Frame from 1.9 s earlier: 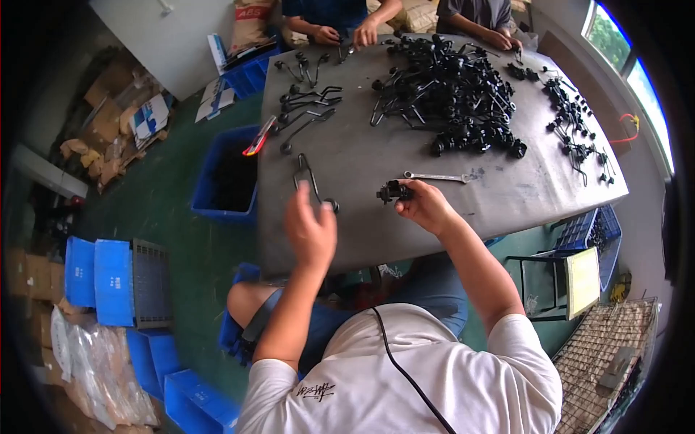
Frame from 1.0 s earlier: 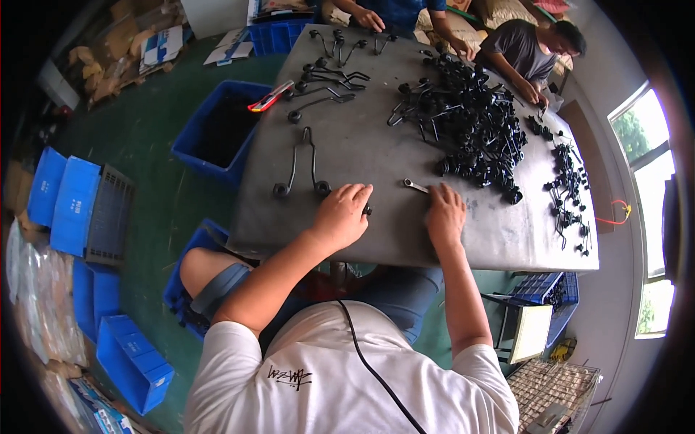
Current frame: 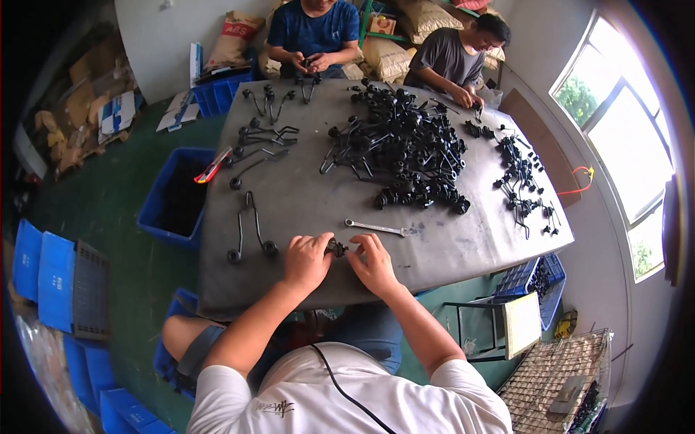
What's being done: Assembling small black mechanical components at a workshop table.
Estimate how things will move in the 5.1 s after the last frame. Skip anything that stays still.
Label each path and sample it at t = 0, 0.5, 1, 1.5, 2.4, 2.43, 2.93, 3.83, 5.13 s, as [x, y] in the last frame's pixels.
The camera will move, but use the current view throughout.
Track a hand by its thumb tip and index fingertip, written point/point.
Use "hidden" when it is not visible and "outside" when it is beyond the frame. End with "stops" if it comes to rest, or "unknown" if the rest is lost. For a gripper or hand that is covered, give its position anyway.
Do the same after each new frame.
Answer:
black bent wire spring frame: [251, 226] [251, 226] [251, 226] [267, 234] [303, 254] [304, 255] [307, 254] [306, 252] [299, 249]
black metal clamp: [337, 248] [344, 247] [327, 248] [327, 249] [297, 248] [297, 248] [300, 243] stops
left hand: [329, 253]/[331, 234] [333, 251]/[337, 232] [302, 249]/[305, 221] [258, 256]/[252, 235] [296, 259]/[294, 240] [295, 258]/[292, 240] [293, 246]/[286, 249] [301, 254]/[289, 237] [296, 256]/[301, 231]
right hand: [349, 251]/[351, 245] [351, 258]/[349, 237] [343, 253]/[346, 230] [339, 252]/[336, 235] [311, 250]/[305, 232] [310, 249]/[304, 231] [310, 248]/[302, 230] [308, 243]/[303, 226] [307, 257]/[310, 228]

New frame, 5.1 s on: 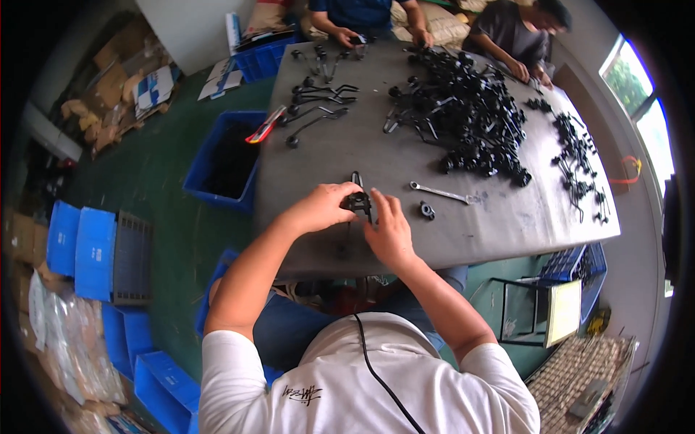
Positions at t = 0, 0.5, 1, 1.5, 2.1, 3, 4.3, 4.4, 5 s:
black metal clamp: [357, 202] [354, 204] [354, 205] [354, 206] [353, 208] stops
black cupped clamp washer: hidden hidden hidden [425, 203] [425, 203] [425, 203] [421, 205] [422, 205] [386, 219]
left hand: [356, 219]/[361, 193] [353, 226]/[355, 201] [355, 225]/[356, 199] [355, 224]/[357, 197] [351, 224]/[345, 197] [350, 219]/[343, 183] [341, 215]/[326, 213] [340, 215]/[326, 213] [341, 211]/[335, 220]
right hand: [366, 220]/[371, 190] [423, 207]/[429, 195] [409, 194]/[406, 194] [370, 208]/[370, 202] [362, 204]/[368, 199] [355, 203]/[353, 215] [415, 206]/[423, 195] [422, 203]/[429, 194] [383, 225]/[381, 210]

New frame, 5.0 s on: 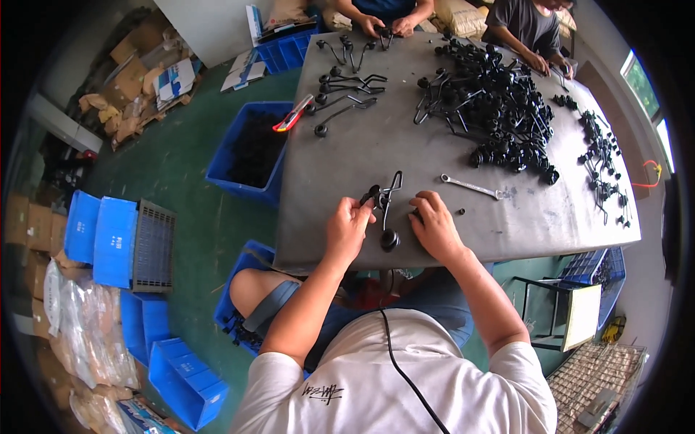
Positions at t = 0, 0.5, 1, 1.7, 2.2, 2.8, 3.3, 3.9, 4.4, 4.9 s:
black bent wire spring frame: [384, 208] [382, 207] [391, 209] [391, 215] [391, 214] [398, 214] [395, 216] [393, 216] [390, 213] [386, 205]
black metal clamp: [378, 196] [375, 196] [387, 198] [388, 205] [386, 203] [394, 203] [391, 205] [392, 205] [386, 204] [383, 194]
silver combination wrench: [472, 187] [472, 187] [472, 187] [472, 187] [472, 187] [472, 187] [472, 187] [472, 187] [472, 187] [451, 187]
black cupped clamp washer: [416, 212] [418, 209] [408, 198] [396, 207] hidden hidden hidden hidden hidden hidden
small black nut: [460, 212] [460, 212] [460, 212] [460, 212] [464, 212] [405, 206] hidden hidden hidden hidden
left hand: [371, 202]/[364, 211] [369, 200]/[363, 209] [377, 203]/[372, 211] [379, 207]/[373, 216] [377, 207]/[372, 213] [386, 207]/[378, 215] [382, 210]/[374, 215] [382, 211]/[372, 215] [378, 212]/[367, 209] [377, 211]/[361, 195]
right hand: [412, 217]/[412, 202] [417, 215]/[416, 198] [409, 209]/[411, 192] [395, 219]/[398, 199] [460, 215]/[465, 204] [408, 215]/[407, 206] [399, 210]/[407, 216] [401, 209]/[410, 212] [404, 202]/[398, 225] [459, 194]/[459, 185]

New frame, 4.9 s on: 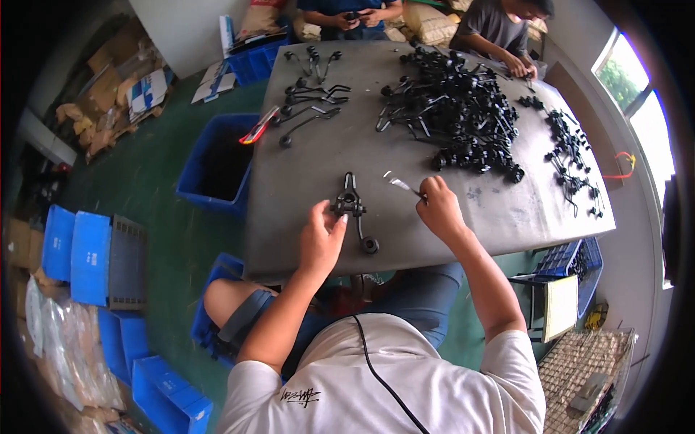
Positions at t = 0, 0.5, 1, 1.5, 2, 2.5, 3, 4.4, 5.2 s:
black bent wire spring frame: [352, 213] [352, 214] [353, 214] [353, 214] [358, 210] [173, 275] hidden hidden hidden
black metal clamp: [349, 202] [350, 204] [351, 205] [350, 205] [355, 200] [171, 269] hidden hidden hidden
silver combination wrench: [416, 192] [409, 242] [401, 192] [400, 236] [390, 164] [426, 181] [403, 202] [401, 200] [436, 175]
black bent wire spring frame: [308, 123] [308, 123] [308, 123] [308, 123] [308, 123] [308, 123] [308, 123] [308, 188] [295, 179]
left hand: [343, 218]/[327, 204] [346, 226]/[331, 207] [344, 227]/[332, 204] [345, 229]/[330, 206] [348, 225]/[335, 201] [179, 283]/[164, 278] [197, 231]/[186, 222] [311, 204]/[289, 180] [375, 226]/[377, 195]
right hand: [424, 198]/[424, 189] [388, 228]/[387, 220] [373, 203]/[375, 203] [373, 224]/[373, 216] [373, 183]/[374, 198] [433, 200]/[442, 201] [421, 213]/[414, 203] [418, 174]/[418, 160] [421, 196]/[424, 191]

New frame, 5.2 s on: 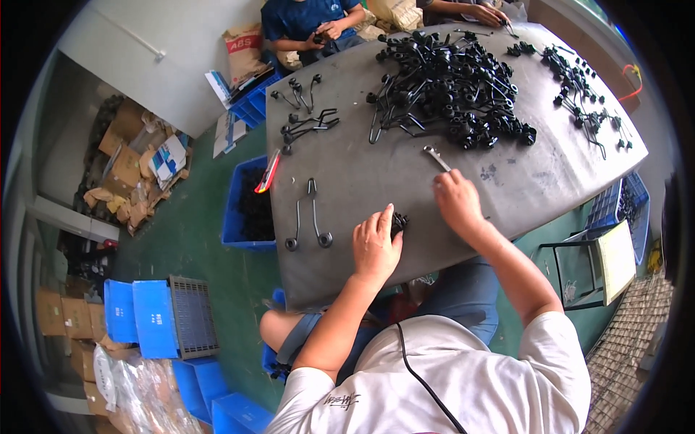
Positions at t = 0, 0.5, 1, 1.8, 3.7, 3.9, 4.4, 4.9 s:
black bent wire spring frame: [308, 215] [308, 215] [308, 215] [308, 215] [361, 230] stops
black metal clamp: [397, 222] [392, 220] [398, 215] [391, 218] [367, 221] stops
left hand: [399, 235]/[390, 205] [395, 227]/[390, 202] [396, 226]/[391, 199] [391, 226]/[381, 200] [371, 232]/[356, 218] [357, 218]/[356, 221] [369, 228]/[357, 223] [366, 229]/[353, 220]
right hand: [436, 191]/[438, 185] [408, 218]/[411, 210] [411, 218]/[411, 206] [413, 223]/[406, 203] [382, 218]/[367, 205] [379, 216]/[363, 204] stops

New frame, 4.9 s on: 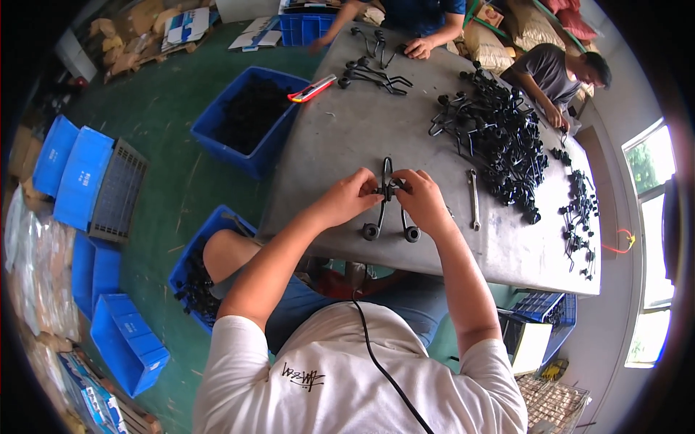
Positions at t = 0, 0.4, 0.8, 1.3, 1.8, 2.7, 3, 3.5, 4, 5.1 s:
black bent wire spring frame: [389, 203] [390, 202] [388, 201] [391, 204] [389, 202] [390, 203] [391, 203] [393, 201] [361, 194] [398, 197]
black metal clamp: [388, 190] [388, 189] [388, 190] [387, 189] [384, 188] [384, 190] [385, 190] [389, 189] [355, 188] [392, 183]
black cupped clamp washer: hidden hidden hidden hidden [458, 224] [458, 224] [458, 224] [458, 224] [458, 224] [422, 213]
left hand: [379, 199]/[371, 185] [381, 198]/[378, 182] [383, 205]/[382, 183] [384, 207]/[392, 183] [381, 205]/[388, 180] [379, 204]/[387, 180] [385, 206]/[389, 180] [383, 201]/[392, 175] [355, 196]/[344, 177] [383, 193]/[371, 189]
right hand: [400, 193]/[394, 176] [400, 195]/[399, 177] [397, 194]/[397, 178] [448, 214]/[454, 200] [450, 200]/[449, 197] [405, 196]/[398, 183] [397, 193]/[395, 185] [394, 186]/[393, 187] [373, 183]/[363, 188] [416, 215]/[414, 198]

